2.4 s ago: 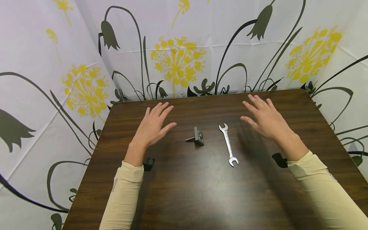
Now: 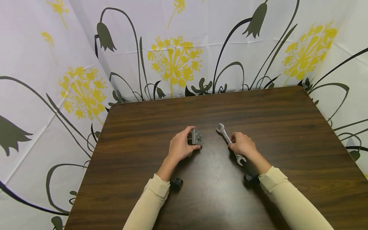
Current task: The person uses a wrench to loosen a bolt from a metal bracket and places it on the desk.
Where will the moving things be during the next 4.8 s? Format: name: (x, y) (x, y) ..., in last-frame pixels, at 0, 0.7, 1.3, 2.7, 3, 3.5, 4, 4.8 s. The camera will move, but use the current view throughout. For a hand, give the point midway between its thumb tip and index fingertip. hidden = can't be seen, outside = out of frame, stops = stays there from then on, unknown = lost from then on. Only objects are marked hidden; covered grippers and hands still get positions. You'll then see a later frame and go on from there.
silver open-end wrench: (231, 144) (208, 159) (190, 174) (198, 179) (203, 178) (218, 169) (227, 147) (211, 126)
square metal bracket with holes: (196, 137) (193, 140) (199, 142) (203, 145) (206, 146) (202, 145) (202, 147) (204, 151)
silver hex bolt: (199, 137) (195, 140) (201, 142) (205, 146) (208, 146) (204, 145) (204, 147) (206, 150)
left hand: (191, 137) (187, 141) (192, 144) (197, 146) (199, 145) (196, 145) (196, 147) (198, 151)
right hand: (223, 143) (198, 153) (180, 170) (186, 176) (191, 175) (207, 169) (215, 149) (203, 125)

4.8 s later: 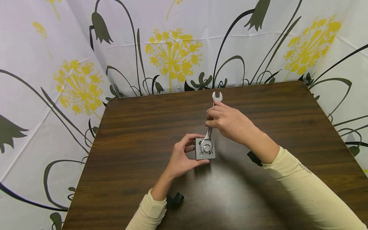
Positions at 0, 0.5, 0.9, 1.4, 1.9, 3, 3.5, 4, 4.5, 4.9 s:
silver open-end wrench: (212, 123) (225, 124) (219, 149) (199, 164) (187, 168) (189, 168) (211, 168) (223, 151) (222, 128) (214, 122)
square metal bracket with holes: (205, 148) (201, 146) (197, 141) (196, 138) (197, 139) (202, 141) (200, 140) (199, 140) (200, 142) (204, 146)
silver hex bolt: (206, 148) (202, 146) (198, 140) (197, 138) (199, 139) (204, 141) (201, 139) (201, 139) (202, 141) (206, 145)
left hand: (198, 148) (194, 147) (191, 142) (189, 139) (192, 140) (196, 142) (193, 140) (193, 141) (194, 143) (197, 146)
right hand: (204, 122) (215, 126) (206, 147) (189, 158) (179, 163) (183, 163) (200, 169) (213, 150) (213, 128) (207, 122)

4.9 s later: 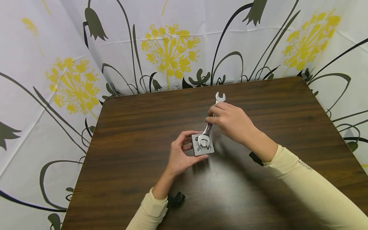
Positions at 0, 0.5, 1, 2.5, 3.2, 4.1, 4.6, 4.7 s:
silver open-end wrench: (212, 120) (218, 119) (222, 141) (176, 154) (211, 169) (225, 135) (219, 122) (217, 121)
right hand: (205, 120) (211, 119) (211, 142) (175, 150) (199, 165) (216, 135) (211, 121) (210, 120)

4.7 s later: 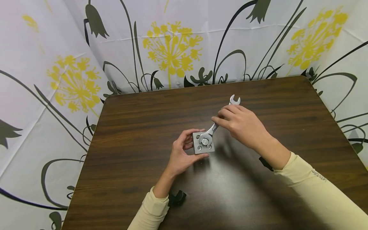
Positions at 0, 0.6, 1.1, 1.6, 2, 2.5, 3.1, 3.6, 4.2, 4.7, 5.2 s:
silver open-end wrench: (220, 121) (227, 137) (199, 163) (181, 163) (179, 154) (178, 148) (177, 147) (186, 163) (215, 164) (227, 143) (222, 123)
right hand: (212, 120) (217, 144) (192, 155) (178, 158) (177, 151) (174, 146) (174, 145) (179, 161) (205, 163) (219, 144) (214, 122)

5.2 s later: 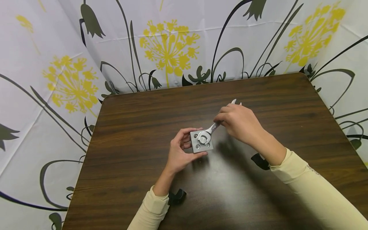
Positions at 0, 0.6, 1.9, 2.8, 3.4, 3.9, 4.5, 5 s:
silver open-end wrench: (220, 121) (214, 114) (181, 157) (177, 157) (206, 167) (220, 152) (222, 130) (221, 126)
right hand: (211, 121) (206, 112) (178, 153) (174, 154) (195, 161) (209, 152) (211, 131) (210, 126)

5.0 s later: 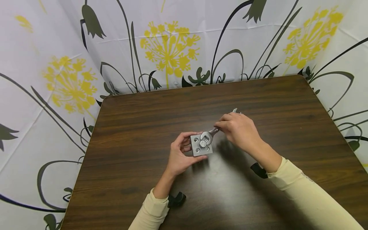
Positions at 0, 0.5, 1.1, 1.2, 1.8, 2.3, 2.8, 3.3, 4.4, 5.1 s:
silver open-end wrench: (221, 127) (221, 145) (200, 162) (195, 163) (182, 164) (179, 162) (200, 172) (220, 159) (229, 132) (237, 143)
silver hex bolt: (203, 144) (200, 141) (199, 140) (199, 140) (202, 140) (202, 142) (200, 140) (200, 141) (197, 142) (196, 140)
right hand: (210, 127) (209, 143) (192, 154) (188, 156) (179, 157) (177, 157) (188, 165) (206, 158) (217, 135) (227, 137)

